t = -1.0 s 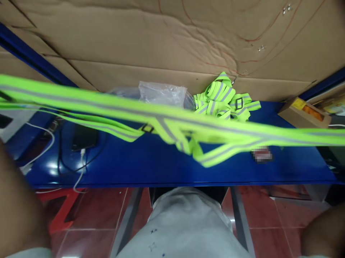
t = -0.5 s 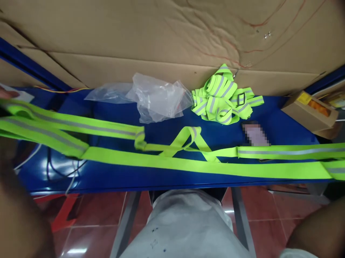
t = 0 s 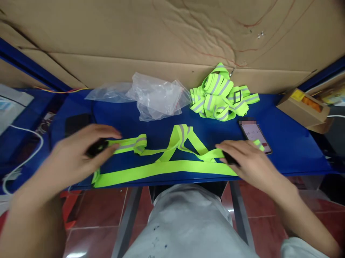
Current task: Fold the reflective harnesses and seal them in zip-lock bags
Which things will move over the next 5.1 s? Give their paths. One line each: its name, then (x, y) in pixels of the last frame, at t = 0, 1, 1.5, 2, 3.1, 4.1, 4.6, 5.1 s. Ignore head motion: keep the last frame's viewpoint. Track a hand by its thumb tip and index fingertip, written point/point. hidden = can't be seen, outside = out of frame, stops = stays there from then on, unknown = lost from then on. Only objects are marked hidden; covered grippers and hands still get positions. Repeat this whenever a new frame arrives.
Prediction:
neon yellow reflective harness: (175, 152) (185, 150) (183, 148) (176, 144) (186, 143) (188, 142) (197, 139) (204, 101)
left hand: (115, 143)/(116, 136) (136, 145)/(140, 140) (129, 139)/(129, 129) unknown
right hand: (227, 158)/(218, 147) (257, 133)/(252, 127) (246, 130)/(242, 125) (238, 136)/(226, 116) (196, 147)/(188, 140) (201, 144)/(191, 133) (219, 129)/(226, 96) (225, 51)/outside

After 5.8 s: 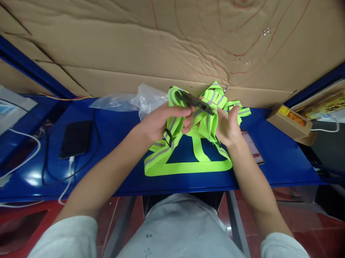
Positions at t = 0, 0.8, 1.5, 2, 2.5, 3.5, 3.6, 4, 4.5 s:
neon yellow reflective harness: (191, 129) (190, 130) (191, 135) (191, 127) (185, 111) (188, 123) (186, 123) (192, 124) (200, 120)
left hand: (194, 114)/(191, 115) (205, 111)/(197, 118) (210, 122)/(205, 109) (208, 133)/(205, 100) (195, 101)/(184, 82) (207, 122)/(205, 103) (207, 128)/(202, 107) (208, 131)/(206, 110) (209, 143)/(214, 138)

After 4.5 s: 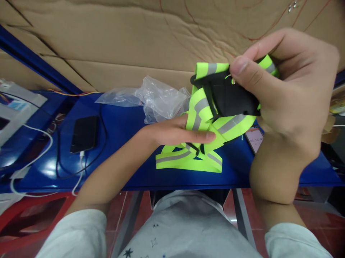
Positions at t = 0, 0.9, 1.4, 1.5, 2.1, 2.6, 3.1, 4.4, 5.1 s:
neon yellow reflective harness: (213, 115) (194, 124) (190, 124) (191, 126) (196, 133) (208, 120) (206, 125) (188, 125) (196, 116)
left hand: (223, 141)/(226, 135) (217, 113)/(217, 110) unknown
right hand: (235, 54)/(234, 71) (192, 116)/(188, 84) (195, 122)/(191, 95) (196, 124)/(194, 100) (195, 127)/(182, 105) (210, 108)/(207, 83) (212, 106)/(207, 81) (191, 106)/(181, 88) (203, 108)/(200, 99)

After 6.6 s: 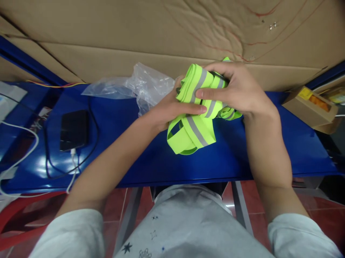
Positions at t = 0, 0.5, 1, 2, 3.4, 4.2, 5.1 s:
neon yellow reflective harness: (198, 104) (212, 97) (193, 87) (194, 91) (187, 88) (205, 117) (195, 133)
clear zip-lock bag: hidden hidden hidden hidden hidden (168, 103) (158, 127)
left hand: (209, 109)/(206, 89) (216, 130)/(217, 110) (200, 71)/(208, 75) (197, 77)/(210, 76) (198, 100)/(184, 44) (174, 127)/(180, 87) (188, 144)/(191, 116)
right hand: (194, 96)/(193, 83) (209, 87)/(213, 75) (204, 76)/(187, 57) (191, 89)/(191, 72) (179, 90)/(180, 80) (200, 117)/(207, 105) (188, 141)/(193, 123)

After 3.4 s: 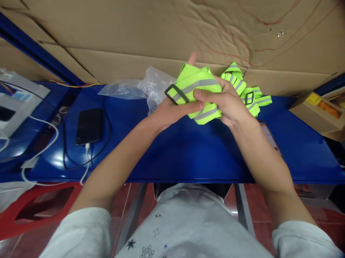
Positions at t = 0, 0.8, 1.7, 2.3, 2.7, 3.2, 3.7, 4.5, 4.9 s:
neon yellow reflective harness: (196, 92) (211, 119) (200, 134) (197, 133) (197, 133) (199, 132) (198, 133) (193, 129) (167, 134)
clear zip-lock bag: hidden (176, 105) (165, 127) (163, 129) (161, 129) (161, 131) (164, 135) (161, 130) (172, 134)
left hand: (207, 103)/(195, 52) (181, 128)/(188, 90) (194, 145)/(197, 118) (192, 145)/(192, 121) (193, 142)/(193, 120) (194, 141)/(193, 118) (198, 141)/(195, 121) (195, 139)/(194, 110) (198, 138)/(201, 114)
right hand: (189, 93)/(190, 84) (206, 119)/(213, 107) (194, 141)/(199, 124) (195, 138)/(193, 125) (196, 130)/(197, 129) (197, 122)/(200, 123) (200, 128)/(198, 121) (197, 130)/(196, 121) (193, 133)/(194, 142)

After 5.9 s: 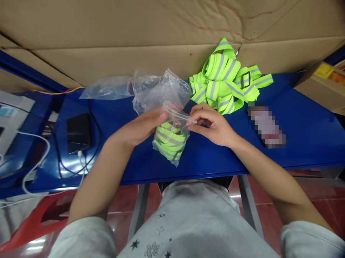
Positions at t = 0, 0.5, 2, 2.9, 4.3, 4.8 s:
left hand: (171, 112)/(182, 112) (162, 107)/(174, 119) (157, 101)/(168, 114) (165, 105)/(172, 109) (167, 106)/(172, 112) (168, 107)/(173, 111)
right hand: (188, 129)/(188, 125) (192, 125)/(194, 123) (195, 124)/(202, 124) (192, 126)/(189, 121) (193, 124)/(196, 120) (193, 126)/(199, 126)

